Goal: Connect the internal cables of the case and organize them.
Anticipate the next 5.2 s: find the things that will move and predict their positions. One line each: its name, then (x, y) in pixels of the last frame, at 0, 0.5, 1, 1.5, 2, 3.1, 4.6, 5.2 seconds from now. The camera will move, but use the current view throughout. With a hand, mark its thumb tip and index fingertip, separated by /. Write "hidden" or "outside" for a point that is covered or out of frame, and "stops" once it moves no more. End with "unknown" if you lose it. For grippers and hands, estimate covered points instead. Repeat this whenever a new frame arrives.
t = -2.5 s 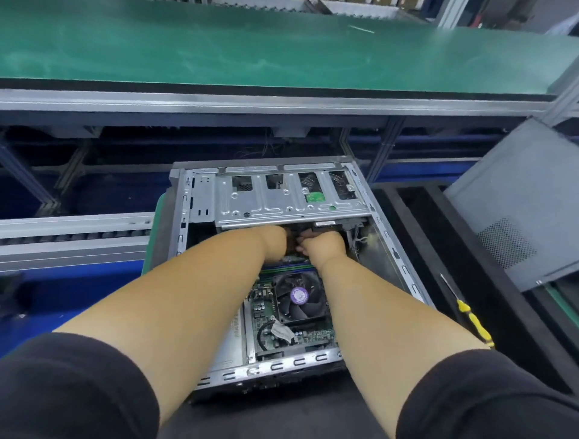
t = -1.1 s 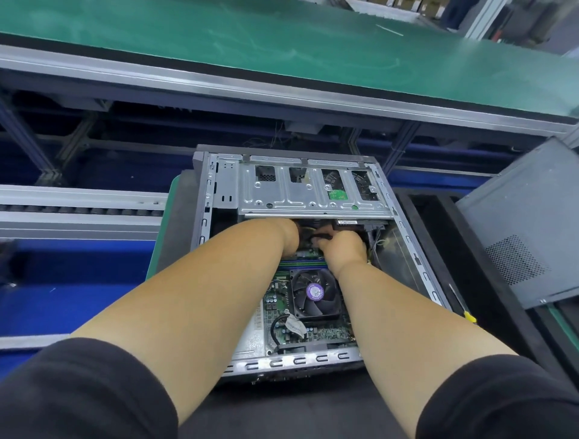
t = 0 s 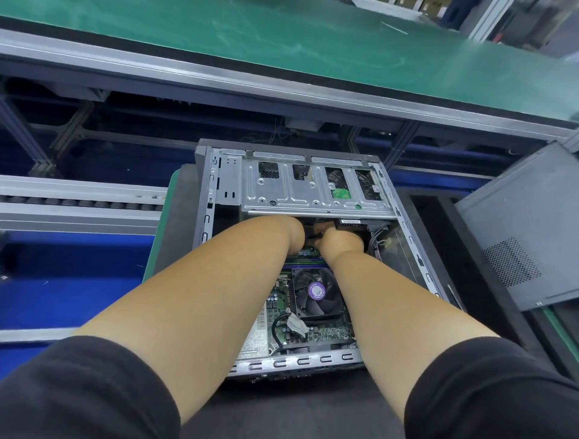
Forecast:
black internal cable bundle: (312, 235) (347, 233) (367, 262) stops
white zip tie: hidden hidden hidden hidden hidden outside outside (392, 290)
left hand: (285, 242)/(284, 246) (288, 252)/(287, 249) (264, 246)/(279, 234) outside unknown
right hand: (316, 239)/(314, 232) (302, 250)/(305, 245) (335, 193)/(328, 206) (230, 355)/(213, 394) unknown

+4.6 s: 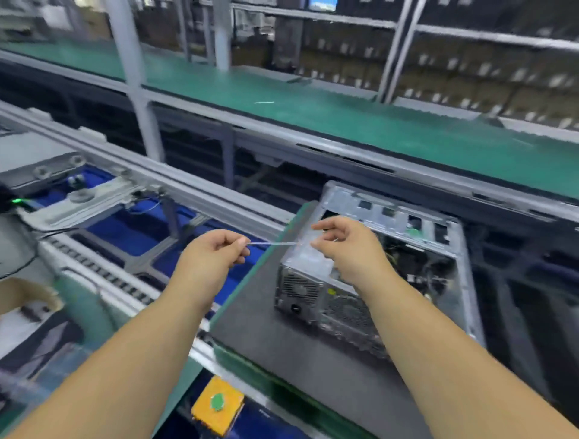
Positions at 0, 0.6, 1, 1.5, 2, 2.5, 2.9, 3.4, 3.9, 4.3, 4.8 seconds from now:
black internal cable bundle: (423, 276) (423, 276) (423, 276) (425, 263) (429, 268) (428, 272) (427, 276) (422, 276) stops
white zip tie: (273, 243) (412, 260) (428, 257) (410, 266) (422, 270) (418, 277) (417, 260) (423, 254) stops
left hand: (239, 241)/(248, 245) (391, 256)/(392, 261) (420, 254)/(420, 260) (403, 258)/(404, 263) (411, 275)/(424, 276) (409, 272)/(421, 273) (405, 255)/(409, 256) (418, 253)/(421, 250) (418, 258)/(427, 253) (416, 258)/(419, 259) (415, 254)/(419, 256)
right hand: (313, 238)/(312, 228) (433, 260)/(432, 249) (436, 256)/(437, 247) (412, 259)/(435, 268) (433, 270)/(429, 271) (447, 261)/(446, 250) (427, 253)/(427, 252) (427, 253)/(424, 251) (425, 256)/(421, 255) (420, 256)/(423, 253) (426, 259)/(423, 257)

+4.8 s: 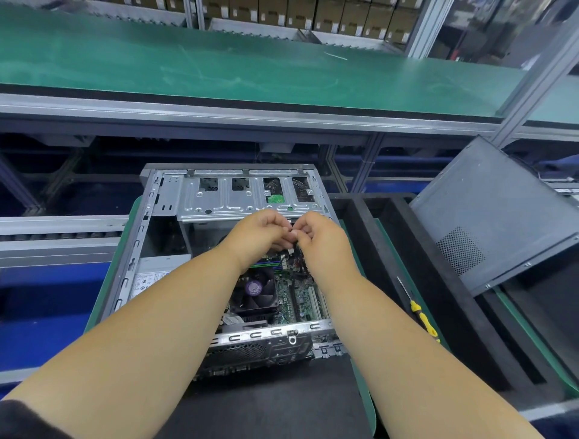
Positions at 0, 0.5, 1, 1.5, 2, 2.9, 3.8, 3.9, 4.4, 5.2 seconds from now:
white zip tie: (291, 232) (291, 234) (289, 230) (290, 231) (285, 232) (289, 235) (292, 240) (294, 239) (296, 240) (294, 248)
left hand: (285, 232)/(290, 231) (286, 234)/(289, 236) (285, 227)/(285, 233) (276, 231)/(279, 234) (272, 226)/(279, 238) (282, 240)/(281, 240) (281, 236)/(274, 242) (288, 238)/(288, 241) (290, 245)/(292, 245) (168, 273)/(184, 264)
right hand: (298, 234)/(294, 234) (294, 234)/(293, 235) (292, 233)/(292, 233) (303, 229)/(302, 231) (301, 234)/(298, 237) (302, 231)/(301, 234) (301, 236)/(300, 235) (301, 236)/(300, 235) (305, 240)/(302, 239) (252, 222)/(250, 233)

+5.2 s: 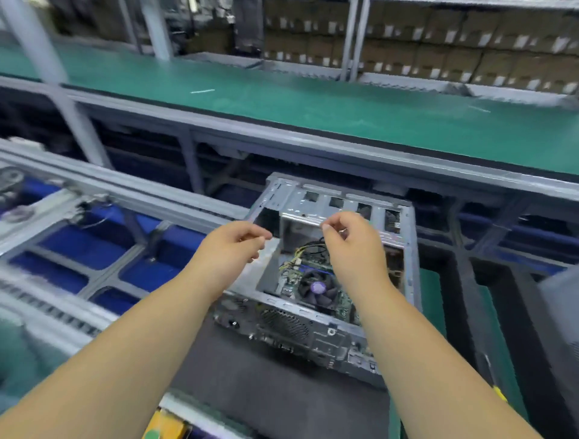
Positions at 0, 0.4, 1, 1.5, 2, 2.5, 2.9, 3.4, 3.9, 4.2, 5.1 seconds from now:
translucent bubble wrap sheet: hidden hidden hidden hidden hidden hidden outside outside (304, 234) (401, 241) (369, 224)
left hand: (259, 239)/(271, 236) (115, 260)/(126, 252) outside outside outside outside outside (26, 275)/outside (268, 218)/(261, 208) (347, 220)/(353, 212) (364, 229)/(366, 142)
right hand: (327, 224)/(323, 231) (170, 238)/(166, 248) outside outside outside outside outside (145, 214)/(82, 190) (435, 161)/(506, 86) (369, 286)/(381, 194) (385, 230)/(391, 190)

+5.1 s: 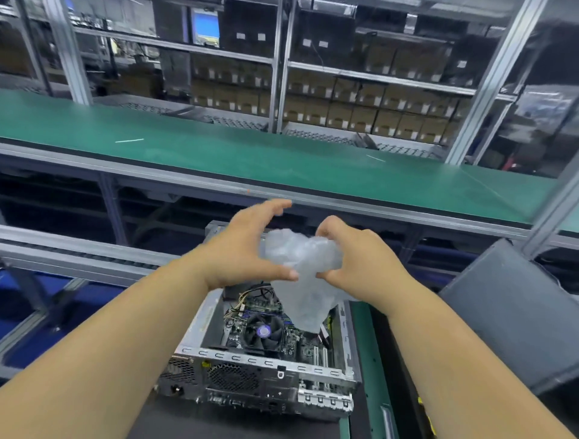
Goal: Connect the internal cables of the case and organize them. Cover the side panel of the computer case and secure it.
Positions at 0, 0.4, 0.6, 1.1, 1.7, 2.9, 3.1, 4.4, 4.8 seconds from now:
translucent bubble wrap sheet: (303, 272) (265, 241) (249, 255) (251, 291) (255, 308) (254, 316) (256, 306) (261, 311) (261, 311)
gray vented side panel: (516, 312) (516, 312) (516, 312) (516, 312) (516, 312) (516, 312) (516, 312) (516, 312) (523, 325)
left hand: (300, 275)/(294, 202) (249, 243)/(250, 233) (239, 252)/(247, 254) (250, 271)/(241, 257) (247, 299)/(257, 283) (246, 313)/(254, 289) (244, 299)/(254, 275) (470, 350)/(475, 337) (502, 355)/(507, 345)
right hand: (317, 272)/(318, 239) (268, 251)/(294, 189) (245, 301)/(262, 220) (272, 318)/(253, 267) (259, 339)/(261, 287) (253, 323)/(257, 288) (260, 303)/(272, 276) (551, 335)/(552, 322) outside

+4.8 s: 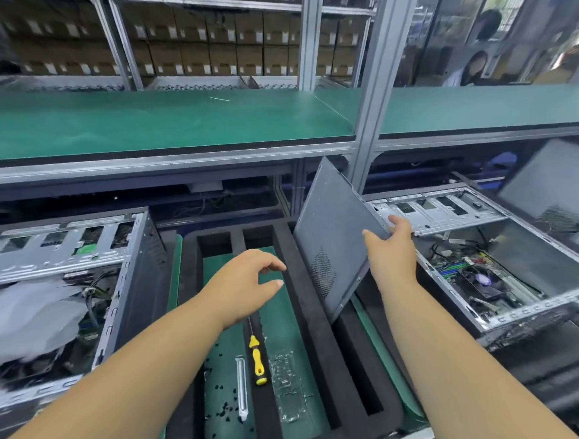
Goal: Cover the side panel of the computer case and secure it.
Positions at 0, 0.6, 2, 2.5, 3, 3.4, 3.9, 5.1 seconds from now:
gray vented side panel: (339, 235) (335, 237) (63, 195) outside (0, 290) (24, 296) (45, 302) (46, 303)
left hand: (280, 281)/(287, 268) (265, 264)/(273, 257) outside outside outside outside outside outside
right hand: (367, 231)/(388, 215) (350, 219)/(365, 220) (125, 223)/(79, 209) outside (45, 376)/outside outside/(30, 337) (20, 363)/(64, 317) (14, 400)/(120, 300)

